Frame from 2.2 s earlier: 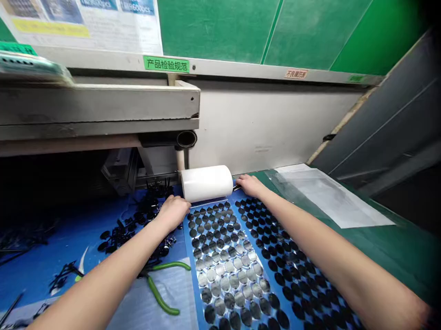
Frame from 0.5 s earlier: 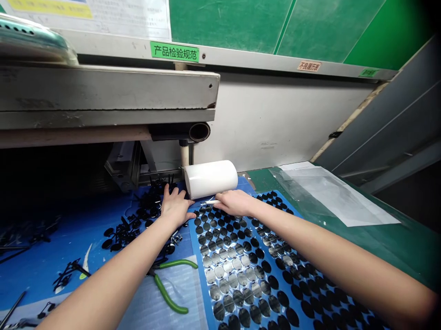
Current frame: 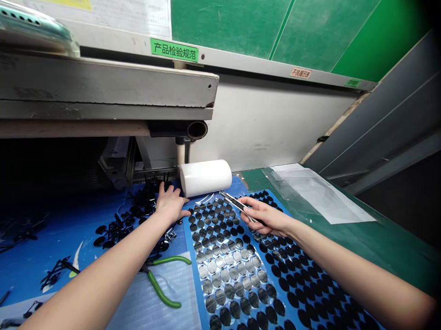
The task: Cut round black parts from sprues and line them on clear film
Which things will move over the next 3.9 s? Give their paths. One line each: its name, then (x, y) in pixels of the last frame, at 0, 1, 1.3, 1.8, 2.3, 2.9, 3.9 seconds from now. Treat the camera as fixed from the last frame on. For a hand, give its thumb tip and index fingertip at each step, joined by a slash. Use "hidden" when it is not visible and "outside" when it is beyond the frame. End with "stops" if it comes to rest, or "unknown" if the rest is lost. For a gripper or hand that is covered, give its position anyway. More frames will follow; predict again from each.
slim silver utility knife: (239, 206) (235, 206) (231, 203) (204, 198) (199, 200) (218, 196) (247, 177)
right hand: (245, 211)/(239, 207) (236, 208)/(240, 216) (231, 204)/(244, 213) (204, 202)/(214, 197) (200, 204)/(210, 198) (219, 199)/(227, 194) (250, 182)/(250, 176)

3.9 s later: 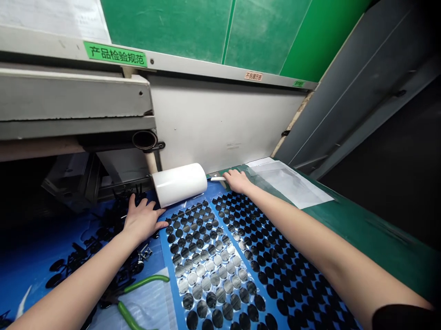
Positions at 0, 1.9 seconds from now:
slim silver utility knife: (218, 179) (250, 191)
blue tray of black discs: (243, 259) (298, 325)
left hand: (168, 222)/(166, 211) (164, 319)/(166, 284)
right hand: (226, 181)/(226, 176) outside

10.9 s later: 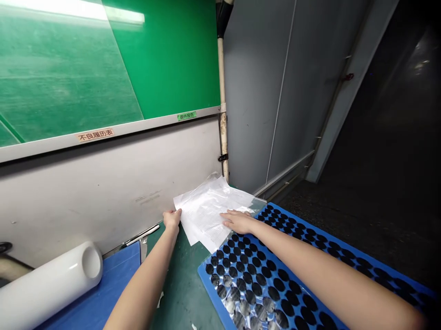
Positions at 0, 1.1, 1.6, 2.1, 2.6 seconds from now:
right hand: (222, 221)/(220, 213) (230, 233)/(231, 237) (223, 217)/(223, 208) (229, 219)/(227, 211) outside

